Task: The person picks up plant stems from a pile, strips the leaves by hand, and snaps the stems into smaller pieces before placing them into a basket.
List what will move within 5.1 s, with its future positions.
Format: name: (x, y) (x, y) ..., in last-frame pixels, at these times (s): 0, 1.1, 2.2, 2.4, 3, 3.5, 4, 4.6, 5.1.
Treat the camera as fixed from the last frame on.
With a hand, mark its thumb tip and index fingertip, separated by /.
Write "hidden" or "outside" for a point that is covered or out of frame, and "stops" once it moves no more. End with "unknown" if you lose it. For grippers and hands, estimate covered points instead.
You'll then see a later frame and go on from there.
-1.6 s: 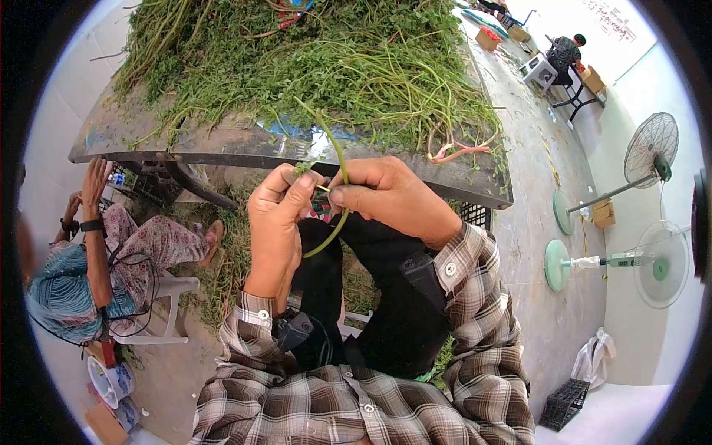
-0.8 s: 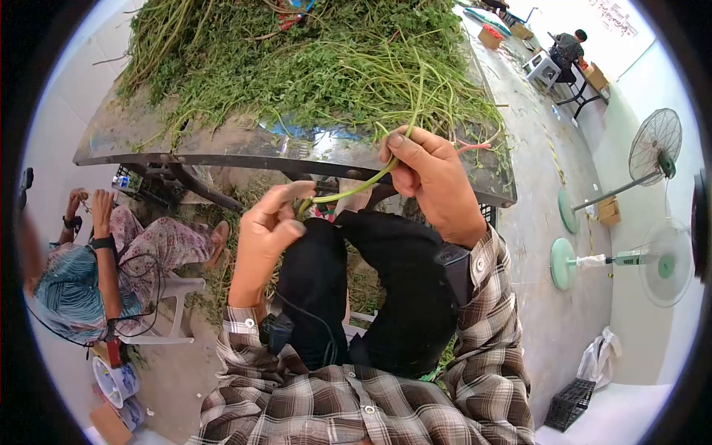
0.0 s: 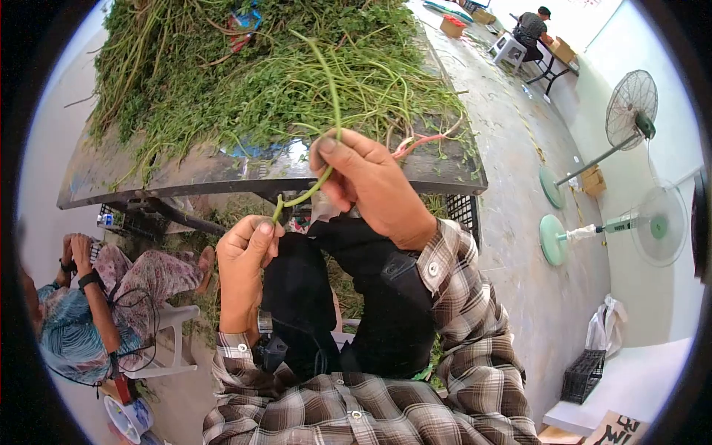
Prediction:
bunch of green stems: (335, 150) (350, 120) (374, 108) (373, 111) (375, 114) (374, 113) (382, 109) stops
plant stem with pink root: (416, 144) (416, 144) (416, 144) (416, 144) (351, 138) (291, 127) (253, 108) (254, 110) (278, 130)
left hand: (267, 220)/(278, 233) (308, 165)/(315, 126) (272, 108)/(279, 90) (265, 123)/(276, 103) (343, 170)/(357, 151) (341, 146)/(352, 119) (298, 109)/(305, 99) (299, 113)/(314, 99) (358, 152)/(354, 145)
right hand: (324, 141)/(318, 167) (340, 139)/(341, 162) (364, 133)/(363, 149) (360, 137)/(366, 154) (363, 136)/(371, 154) (361, 136)/(363, 147) (368, 133)/(368, 151) stops

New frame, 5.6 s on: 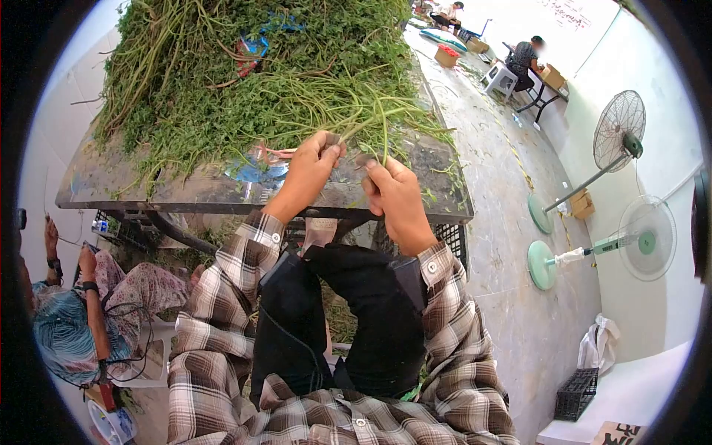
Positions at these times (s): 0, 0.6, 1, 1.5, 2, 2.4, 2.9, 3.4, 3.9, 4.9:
bunch of green stems: (385, 145) (382, 153) (388, 145) (381, 147) (375, 160) (362, 169) (340, 160) (377, 149) (339, 163) (313, 172)
plant stem with pink root: (281, 154) (281, 154) (281, 154) (281, 154) (275, 163) (274, 162) (268, 148) (257, 150) (266, 165) (284, 171)
left hand: (336, 147)/(338, 149) (340, 167)/(341, 162) (352, 179)/(355, 173) (348, 183)/(353, 174) (334, 177)/(341, 163) (342, 182)/(346, 175) (318, 180)/(325, 172) (283, 149)/(294, 152) (323, 173)/(329, 164) (255, 125)/(265, 131)
right hand: (371, 161)/(365, 172) (362, 148)/(351, 158) (378, 142)/(371, 161) (378, 145)/(368, 161) (387, 142)/(371, 149) (369, 143)/(352, 160) (331, 171)/(340, 182) (364, 156)/(356, 157) (340, 172)/(329, 176) (311, 187)/(314, 200)

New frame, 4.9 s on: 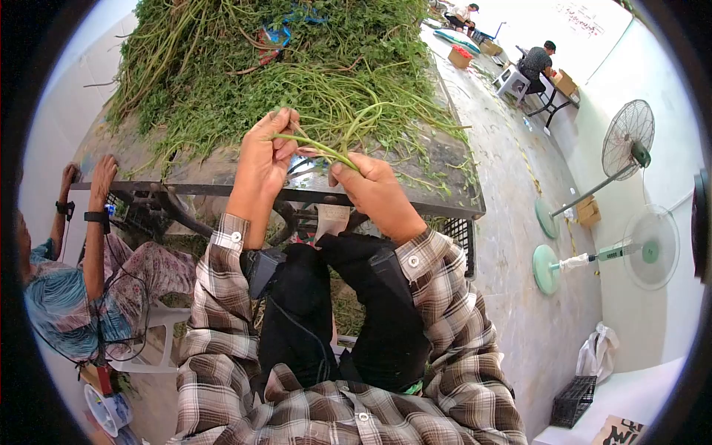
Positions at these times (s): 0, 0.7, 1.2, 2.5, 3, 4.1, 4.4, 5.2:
bunch of green stems: (337, 156) (391, 141) (409, 138) (374, 134) (414, 135) (338, 122) (307, 142) (340, 125)
plant stem with pink root: (306, 148) (306, 148) (283, 142) (250, 144) (235, 142) (254, 167) (247, 176) (255, 167)
left hand: (281, 107)/(291, 114) (204, 96)/(214, 100) (337, 159)/(343, 133) (305, 128)/(305, 125) (283, 135)/(287, 130) (298, 152)/(297, 150) (298, 143)/(302, 143) (308, 154)/(303, 155)
right hand: (335, 170)/(336, 183) (379, 145)/(373, 160) (400, 138)/(402, 153) (362, 143)/(355, 153) (404, 138)/(391, 139) (321, 126)/(320, 131) (296, 151)/(302, 142) (325, 132)/(322, 138)

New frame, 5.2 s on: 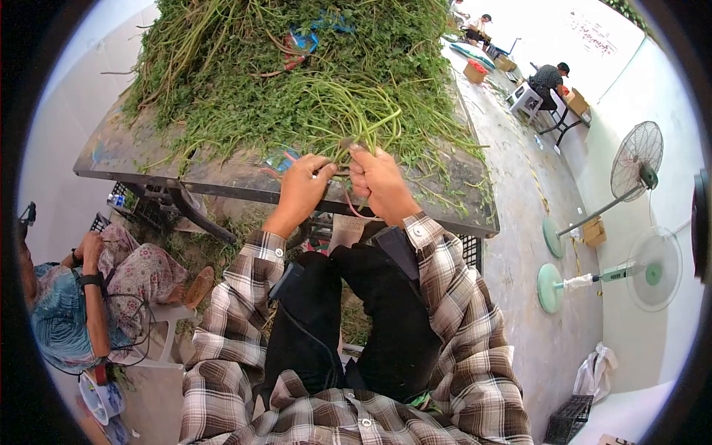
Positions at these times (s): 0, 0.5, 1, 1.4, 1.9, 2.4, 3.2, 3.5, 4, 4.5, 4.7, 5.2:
bunch of green stems: (370, 139) (368, 130) (363, 127) (395, 105) (532, 48) (588, 9) (298, 228) (299, 229) (285, 229) (297, 234) (299, 233) (328, 196)
plant stem with pink root: (278, 174) (290, 159) (304, 155) (290, 153) (285, 154) (286, 147) (299, 167) stops
left hand: (334, 165)/(328, 166) (339, 168)/(335, 166) (346, 171)/(340, 170) (334, 159)/(331, 157) (330, 159)/(327, 159) (325, 160)/(326, 154) (235, 184)/(283, 161) (252, 222)/(272, 203) (269, 247)/(284, 247) (281, 265)/(286, 276) (276, 273)/(281, 282) (247, 271)/(251, 285)
right hand: (355, 145)/(352, 151) (354, 133)/(344, 144) (355, 136)/(352, 148) (397, 113)/(388, 129) (563, 58)/(556, 64) (594, 12)/(589, 20) (321, 250)/(317, 275) (316, 241)/(310, 265) (294, 234)/(297, 251) (308, 237)/(315, 258) (311, 235)/(319, 258) (339, 199)/(339, 224)

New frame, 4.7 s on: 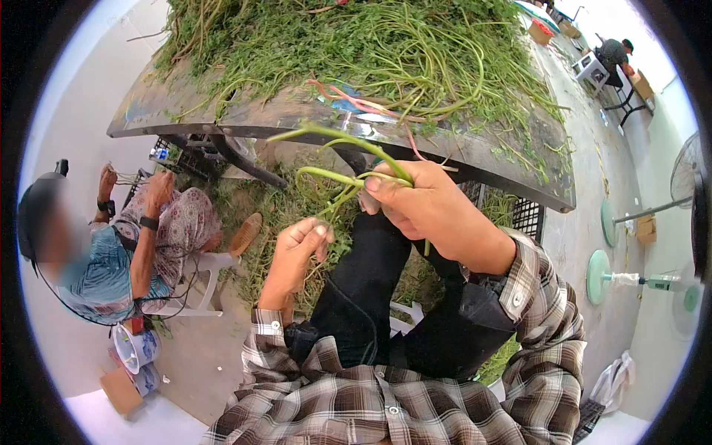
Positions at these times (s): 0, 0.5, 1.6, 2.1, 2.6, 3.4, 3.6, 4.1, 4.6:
bunch of green stems: (356, 181) (400, 134) (382, 143) (382, 143) (380, 145) (376, 147) (377, 148) (392, 130) (397, 128)
left hand: (325, 228)/(330, 237) (291, 223)/(296, 238) (296, 161)/(311, 157) (302, 180)/(314, 180) (298, 180)/(305, 175) (325, 190)/(325, 196) (323, 196)/(320, 196) (316, 213)/(321, 213) (308, 216)/(309, 208)
right hand: (371, 185)/(381, 216) (415, 140)/(412, 173) (415, 145)/(412, 183) (411, 147)/(411, 189) (412, 147)/(408, 187) (410, 156)/(410, 191) (411, 154)/(407, 195) (426, 141)/(421, 179) (428, 138)/(420, 172)

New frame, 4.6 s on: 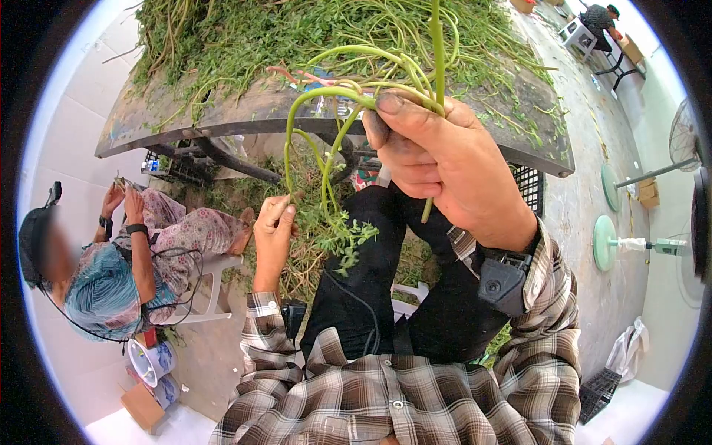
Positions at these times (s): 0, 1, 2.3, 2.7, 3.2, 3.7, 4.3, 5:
bunch of green stems: (367, 102) (347, 126) (352, 124) (355, 125) (354, 128) (354, 134) (374, 118) (340, 150)
left hand: (293, 206)/(294, 198) (280, 212)/(290, 214) (312, 153)/(334, 134) (294, 140)/(320, 124) (289, 142)/(307, 130) (301, 144)/(312, 142) (287, 191)/(292, 201) (333, 195)/(309, 164)
right hand: (386, 101)/(383, 140) (368, 123)/(376, 166) (378, 126)/(377, 164) (388, 122)/(386, 168) (379, 126)/(379, 173) (376, 134)/(379, 181) (397, 115)/(375, 160) (359, 149)/(354, 200)

